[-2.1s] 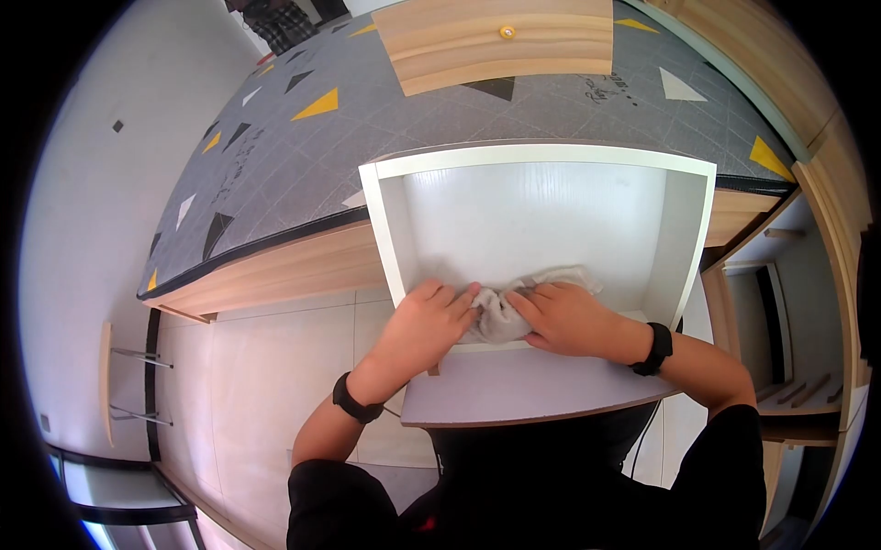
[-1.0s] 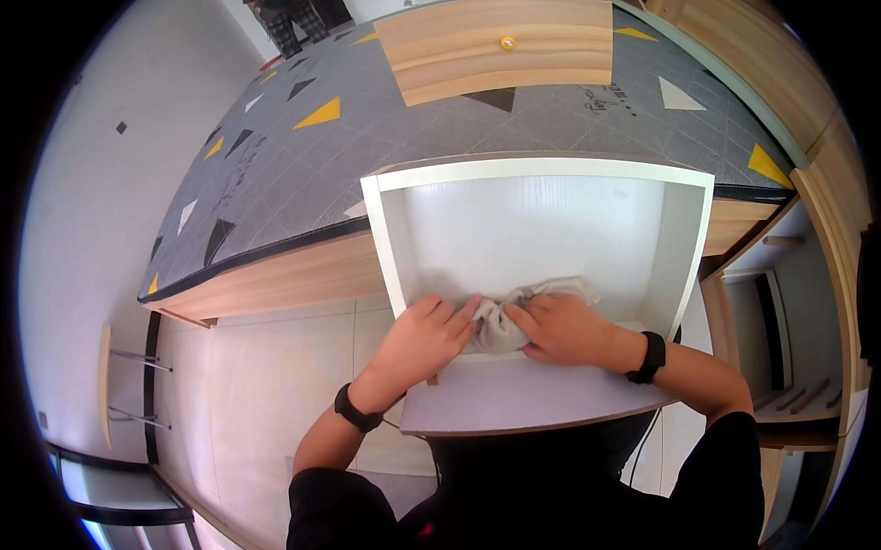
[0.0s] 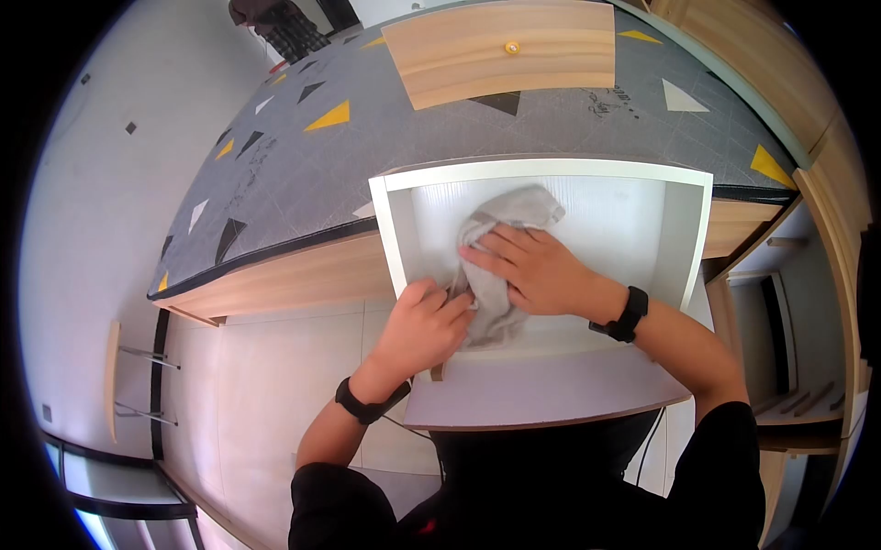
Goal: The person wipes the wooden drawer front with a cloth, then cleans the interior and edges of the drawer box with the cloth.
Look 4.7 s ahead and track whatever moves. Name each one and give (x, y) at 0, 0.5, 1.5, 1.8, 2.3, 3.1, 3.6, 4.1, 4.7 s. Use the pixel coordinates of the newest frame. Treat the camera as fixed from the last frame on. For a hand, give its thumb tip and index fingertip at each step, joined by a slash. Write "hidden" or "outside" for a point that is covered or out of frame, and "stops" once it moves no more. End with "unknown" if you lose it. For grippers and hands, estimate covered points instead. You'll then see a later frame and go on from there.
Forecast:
light gray cleaning cloth: (493, 267) (512, 315) (497, 324) (492, 317) (444, 275) (455, 278) (457, 316) (457, 310) (465, 324)
left hand: (453, 323)/(465, 308) (457, 348)/(469, 336) (427, 323)/(451, 304) (426, 350)/(438, 334) (445, 342)/(446, 328) (450, 331)/(452, 317) (450, 362)/(446, 352) (452, 361)/(451, 350) (450, 365)/(454, 350)
right hand: (514, 285)/(469, 254) (544, 330)/(509, 300) (563, 284)/(531, 262) (569, 271)/(569, 259) (463, 256)/(429, 200) (429, 217)/(409, 181) (443, 260)/(424, 217) (430, 262)/(419, 187) (485, 289)/(456, 246)

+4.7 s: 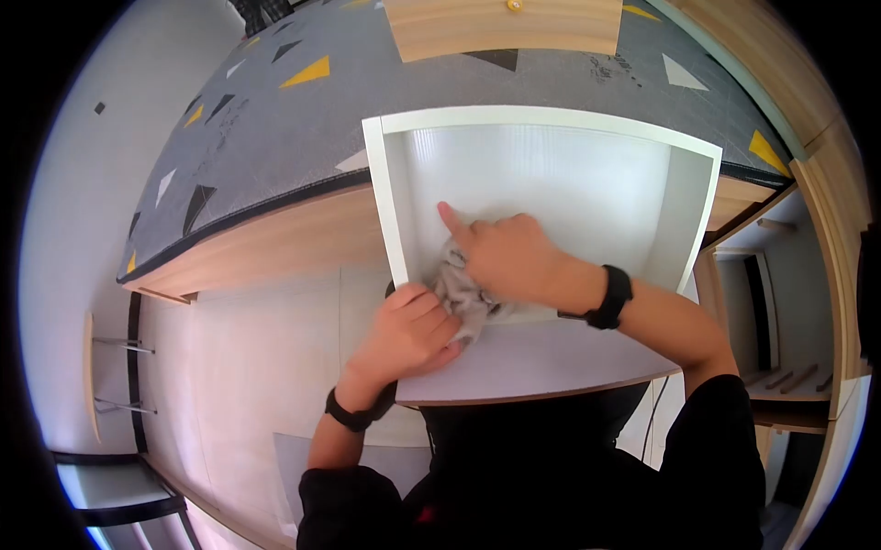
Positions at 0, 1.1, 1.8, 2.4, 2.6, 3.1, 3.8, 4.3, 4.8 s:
light gray cleaning cloth: (463, 287) (487, 268) (481, 274) (478, 229) (448, 222) (450, 221) (540, 218) (571, 221) (595, 198)
left hand: (446, 334)/(451, 317) (461, 319)/(472, 298) (445, 314)/(474, 288) (446, 295)/(457, 254) (457, 304)/(469, 267) (463, 320)/(480, 305) (474, 301)/(492, 288) (469, 287)/(503, 256) (494, 213)/(523, 165)
right hand: (483, 250)/(452, 202) (760, 246)/(750, 240) (503, 280)/(474, 252) (481, 182)/(450, 170) (440, 161)/(409, 140) (451, 167)/(416, 139) (602, 181)/(580, 142) (658, 204)/(635, 172) (670, 183)/(657, 150)

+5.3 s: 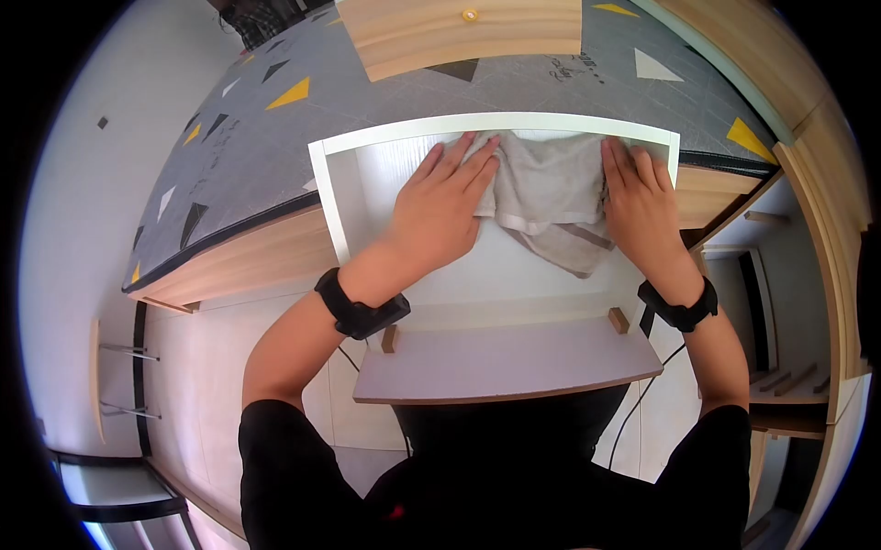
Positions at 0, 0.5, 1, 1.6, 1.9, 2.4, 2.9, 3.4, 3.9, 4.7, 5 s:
light gray cleaning cloth: (549, 192) (540, 192) (491, 191) (482, 189) (492, 195) (486, 192) (487, 199) (476, 200) (441, 205) (520, 211) (513, 275)
left hand: (464, 203)/(494, 152) (450, 207)/(477, 156) (425, 201)/(420, 151) (416, 206)/(410, 154) (421, 213)/(415, 156) (419, 230)/(416, 171) (411, 241)/(417, 188) (406, 243)/(399, 187) (411, 246)/(394, 198) (445, 235)/(467, 195) (429, 290)/(461, 274)
right hand: (621, 184)/(613, 141) (616, 191)/(619, 149) (536, 185)/(549, 133) (556, 191)/(545, 144) (561, 197)/(556, 151) (559, 200)/(555, 151) (566, 205)/(560, 153) (525, 185)/(522, 139) (470, 195)/(430, 150) (595, 238)/(611, 219) (598, 296)/(603, 282)

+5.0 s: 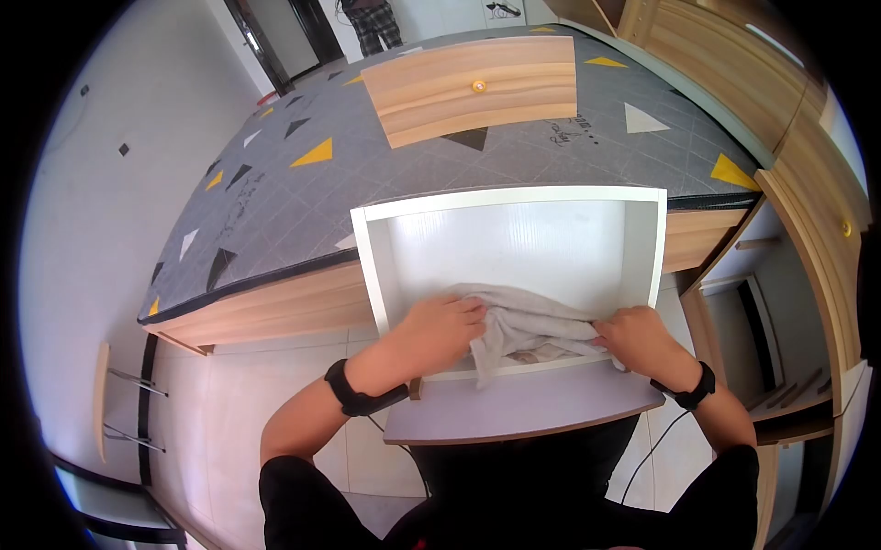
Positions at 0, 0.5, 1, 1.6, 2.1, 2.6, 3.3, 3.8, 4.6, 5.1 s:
light gray cleaning cloth: (526, 324) (517, 330) (515, 336) (487, 282) (480, 195) (477, 215) (479, 226) (463, 252) (496, 251) (493, 304)
left hand: (452, 340)/(480, 326) (440, 330)/(463, 296) (431, 332)/(456, 316) (347, 253)/(360, 217) (412, 219)/(441, 175) (409, 253)/(439, 215) (419, 276)/(440, 253) (413, 309)/(428, 297) (431, 301)/(433, 293) (452, 366)/(451, 342)
right hand: (601, 339)/(605, 326) (598, 331)/(597, 315) (606, 334)/(599, 323) (660, 225)/(650, 215) (559, 202)/(532, 165) (577, 225)/(545, 184) (600, 247)/(573, 238) (563, 274)/(555, 259) (537, 270)/(528, 245) (541, 323)/(526, 283)

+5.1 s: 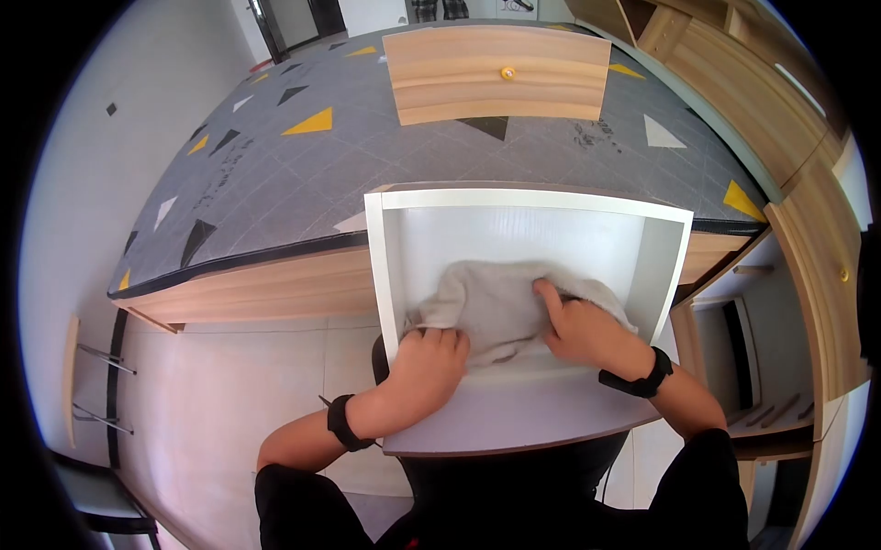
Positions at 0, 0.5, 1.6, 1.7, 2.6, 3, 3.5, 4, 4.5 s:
light gray cleaning cloth: (507, 308) (507, 322) (504, 324) (506, 322) (529, 252) (533, 267) (535, 311) (545, 323) (546, 344)
left hand: (458, 371)/(457, 345) (453, 376)/(457, 352) (460, 375)/(462, 348) (469, 366)/(473, 333) (472, 287)/(481, 228) (468, 319)/(488, 261) (478, 327)/(494, 292) (470, 311)/(465, 295) (469, 347)/(462, 340)
right hand: (554, 331)/(543, 288) (551, 353)/(536, 311) (548, 355)/(539, 316) (549, 353)/(540, 314) (596, 245)/(588, 214) (592, 258)/(593, 236) (587, 316)/(592, 294) (627, 324)/(634, 300) (624, 327)/(627, 316)

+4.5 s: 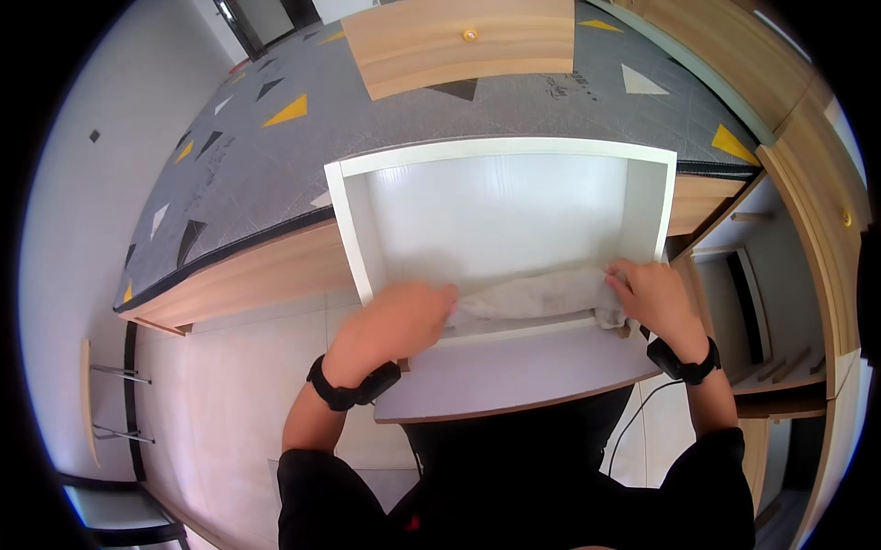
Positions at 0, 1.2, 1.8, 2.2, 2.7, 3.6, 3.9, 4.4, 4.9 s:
light gray cleaning cloth: (530, 298) (489, 135) (560, 148) (608, 177) (570, 244) (551, 296) (548, 294) (511, 287) (511, 287)
left hand: (449, 306)/(443, 300) (432, 170)/(448, 117) (502, 188)/(569, 157) (540, 212)/(606, 192) (513, 286)/(540, 244) (485, 329)/(468, 328) (483, 331)/(486, 318) (540, 424)/(523, 418) (532, 413)/(522, 384)
right hand: (612, 276)/(615, 265) (532, 156)/(519, 118) (646, 166)/(627, 124) (679, 202)/(673, 154) (644, 270)/(638, 242) (596, 316)/(589, 295) (583, 326)/(590, 312) (643, 441)/(662, 455) (688, 428)/(687, 454)

